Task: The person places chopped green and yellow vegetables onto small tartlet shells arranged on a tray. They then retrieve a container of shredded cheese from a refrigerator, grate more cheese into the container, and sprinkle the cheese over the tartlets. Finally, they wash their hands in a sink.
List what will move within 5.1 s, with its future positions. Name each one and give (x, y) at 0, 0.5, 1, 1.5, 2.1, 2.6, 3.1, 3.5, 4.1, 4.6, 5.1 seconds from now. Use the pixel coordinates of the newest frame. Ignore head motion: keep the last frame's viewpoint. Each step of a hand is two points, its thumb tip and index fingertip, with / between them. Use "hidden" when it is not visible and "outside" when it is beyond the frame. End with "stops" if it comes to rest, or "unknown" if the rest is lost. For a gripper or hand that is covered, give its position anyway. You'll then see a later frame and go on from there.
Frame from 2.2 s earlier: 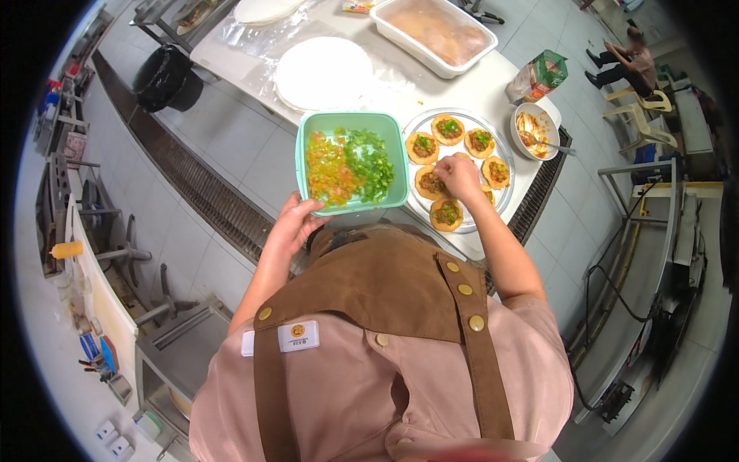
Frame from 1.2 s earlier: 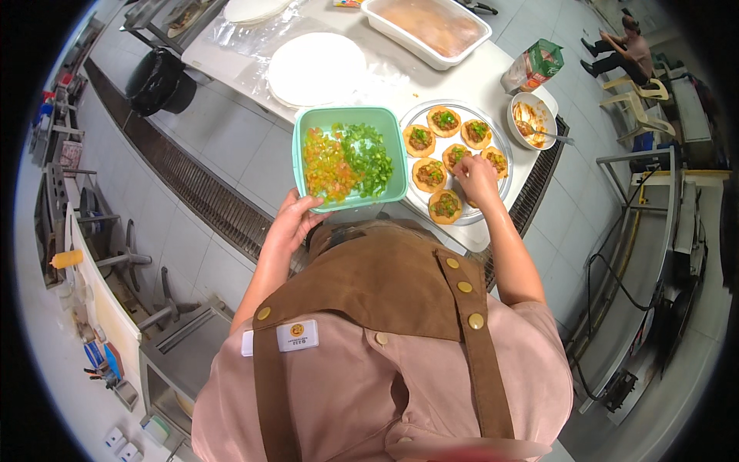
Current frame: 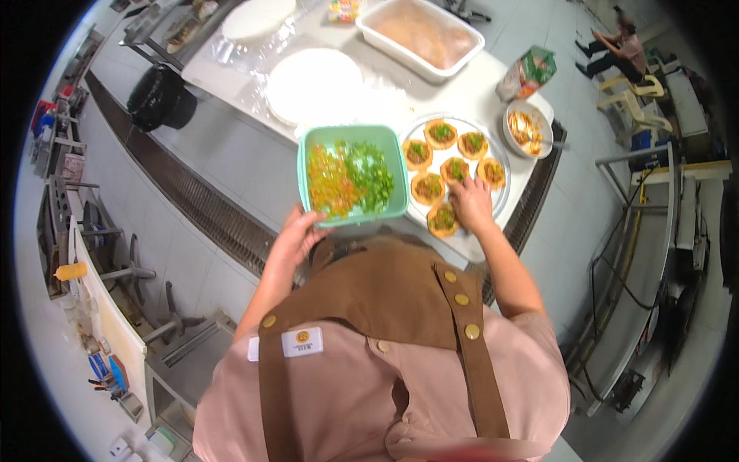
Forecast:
green container of chopped vegetables: (352, 173) (349, 167) (358, 167) (382, 174) (385, 189) (363, 185) (356, 185) (353, 186) (348, 189) (338, 193) (324, 194)
left hand: (322, 214)/(319, 200) (320, 208)/(316, 197) (322, 208)/(321, 191) (344, 209)/(341, 193) (340, 222)/(342, 205) (326, 221)/(324, 202) (320, 222)/(317, 205) (316, 223)/(315, 208) (313, 225)/(312, 209) (309, 233)/(306, 219) (304, 239)/(302, 227)
right hand: (456, 198)/(455, 190) (449, 224)/(446, 214) (436, 227)/(435, 210) (406, 177)/(399, 160) (411, 185)/(409, 172) (496, 179)/(495, 170) (494, 186)/(491, 173) (509, 179)/(507, 172) (504, 182)/(502, 174) (485, 162)/(479, 149) (487, 139)/(483, 133)

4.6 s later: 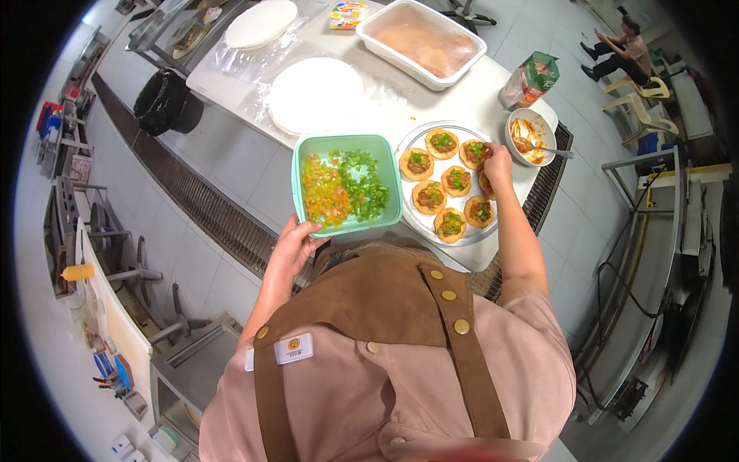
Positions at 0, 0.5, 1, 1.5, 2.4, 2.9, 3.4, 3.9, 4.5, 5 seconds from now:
green container of chopped vegetables: (346, 184) (336, 185) (300, 184) (213, 237) (118, 325) outside stops
left hand: (317, 224)/(314, 211) (312, 230)/(311, 220) (300, 243)/(301, 227) (247, 254)/(244, 250) (131, 320)/(132, 329) (120, 267)/(120, 270) (179, 124)/(180, 125) (351, 69)/(346, 77) (482, 283)/(480, 283) (541, 297)/(540, 296)
right hand: (491, 158)/(485, 145) (493, 135)/(490, 129) (377, 169)/(374, 167) (358, 138)/(351, 135) (248, 151)/(250, 150) (255, 166)/(261, 165) (315, 178)/(324, 176) (354, 270)/(354, 272) (321, 288)/(317, 287) (434, 372)/(432, 373)

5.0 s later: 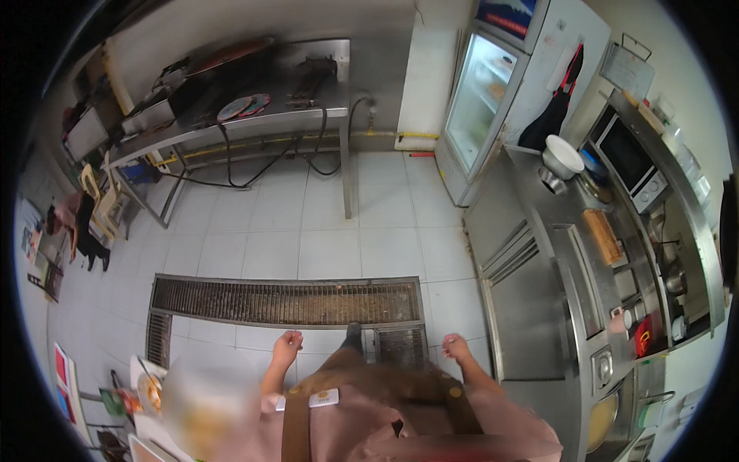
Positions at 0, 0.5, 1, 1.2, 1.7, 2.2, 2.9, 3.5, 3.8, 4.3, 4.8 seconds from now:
glass chiller door: (477, 104) (477, 104) (477, 104) (477, 104) (477, 104) (496, 102) (473, 87) (473, 127) (478, 151) (476, 144) (479, 122)
green container of shredded cheese: hidden hidden (516, 104) (516, 104) (516, 104) (516, 104) (516, 104) (516, 104) (516, 104) (519, 107) (483, 67)
black-handled hand grater: hidden hidden hidden hidden hidden hidden hidden (513, 91) (508, 91) (499, 92) (491, 93)
left hand: (303, 336)/(301, 334) (366, 181)/(366, 182) (398, 106)/(398, 107) (410, 81)/(411, 81) (470, 42)/(467, 41) (474, 44)/(472, 46) (443, 44)/(448, 45) (492, 94)/(492, 103) (518, 129)/(524, 128) (523, 122)/(525, 128) (482, 81)/(485, 93)
right hand: (443, 344)/(444, 343) (452, 304)/(454, 306) (461, 187)/(462, 191) (459, 171)/(460, 174) (467, 177)/(466, 180) (473, 117)/(474, 121) (462, 68)/(467, 69) (426, 70)/(434, 75) (410, 85)/(419, 90) (410, 94)/(416, 102) (425, 104)/(431, 111)

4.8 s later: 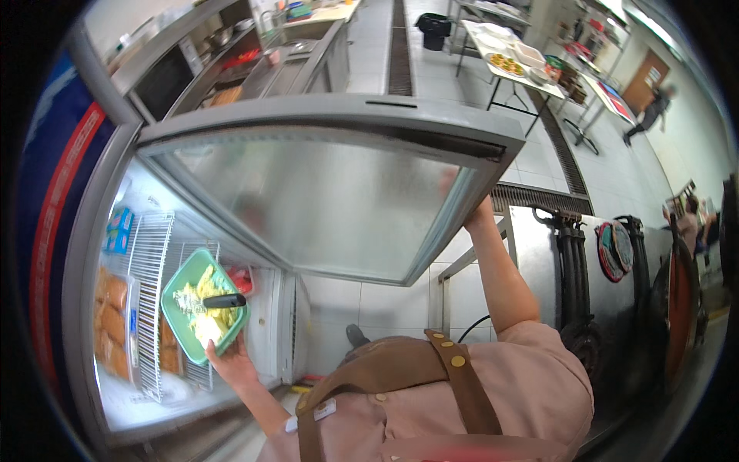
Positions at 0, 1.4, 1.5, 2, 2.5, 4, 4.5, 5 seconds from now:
glass chiller door: (323, 206) (295, 342) (295, 342) (295, 342) hidden hidden hidden hidden
green container of shredded cheese: (204, 305) (145, 334) (205, 304) (363, 115) (406, 67) (479, 29) (508, 37) (526, 47)
black-handled hand grater: (208, 303) (91, 424) (110, 337) (312, 157) (396, 89) (478, 34) (508, 34) (523, 36)
block of cheese: (208, 330) hidden hidden (295, 166) (376, 97) (465, 35) (499, 41) (518, 50)
left hand: (204, 341)/(211, 328) outside/(125, 435) (145, 448)/(143, 410) (273, 167)/(285, 164) (371, 90)/(372, 99) (464, 30)/(463, 35) (496, 36)/(497, 40) (515, 45)/(516, 48)
right hand: (461, 173)/(449, 173) (380, 323)/(361, 315) (390, 290)/(373, 279) (433, 172)/(427, 168) (494, 183)/(492, 186) (532, 79)/(533, 82) (527, 61)/(529, 65) (525, 68)/(527, 74)

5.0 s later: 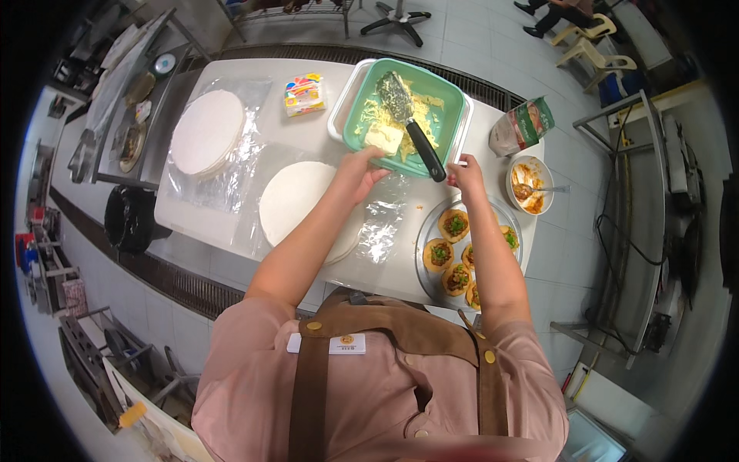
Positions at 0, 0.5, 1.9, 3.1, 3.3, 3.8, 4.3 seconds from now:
green container of shredded cheese: (405, 118) (417, 123) stops
black-handled hand grater: (411, 125) (422, 125) (381, 129) (373, 122) stops
block of cheese: (385, 137) (399, 142) (398, 144) (392, 142) (388, 144) (390, 140) (397, 143)
left hand: (380, 151)/(383, 146) (400, 150)/(408, 162) (357, 144)/(368, 151) (362, 132)/(365, 142) (360, 131)/(363, 138) stops
right hand: (448, 163)/(454, 159) (436, 165)/(451, 151) (436, 113)/(429, 106) (398, 159)/(392, 131) (397, 160)/(385, 132) (384, 155)/(383, 142) (401, 156)/(389, 134)

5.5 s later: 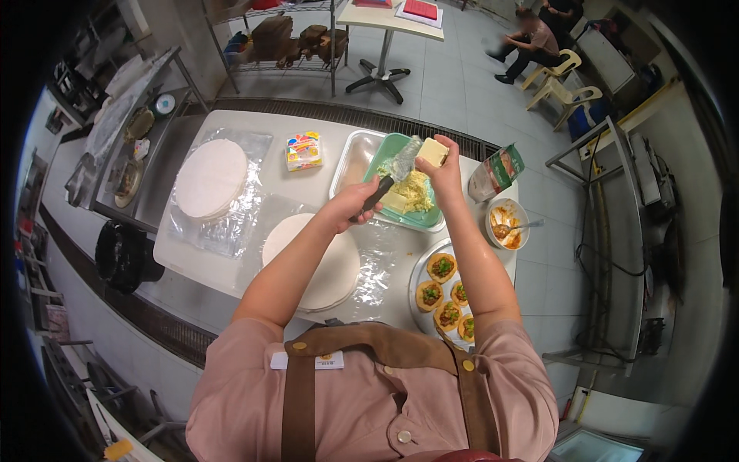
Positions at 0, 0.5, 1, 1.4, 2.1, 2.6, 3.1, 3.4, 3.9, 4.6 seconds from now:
black-handled hand grater: (390, 179) (398, 194) (399, 180) (399, 182) (400, 194) stops
block of cheese: (432, 154) (420, 156) (427, 145) (415, 161) (423, 158) (425, 159) (413, 169) (437, 155) stops
left hand: (378, 182)/(384, 194) (383, 193)/(398, 214) (386, 179)/(397, 199) (387, 181)/(398, 201) (390, 194)/(399, 212) (385, 187)/(396, 204) (387, 189)/(395, 206) (387, 191)/(397, 208) (391, 194)/(399, 210) (387, 187)/(397, 205)
right hand: (420, 159)/(437, 139) (416, 164)/(422, 144) (419, 154)/(427, 136) (409, 169)/(416, 148) (414, 167)/(425, 148) (416, 163)/(433, 145) (408, 176)/(410, 160) (425, 159)/(431, 145) (424, 160)/(429, 151) (427, 152)/(429, 142)

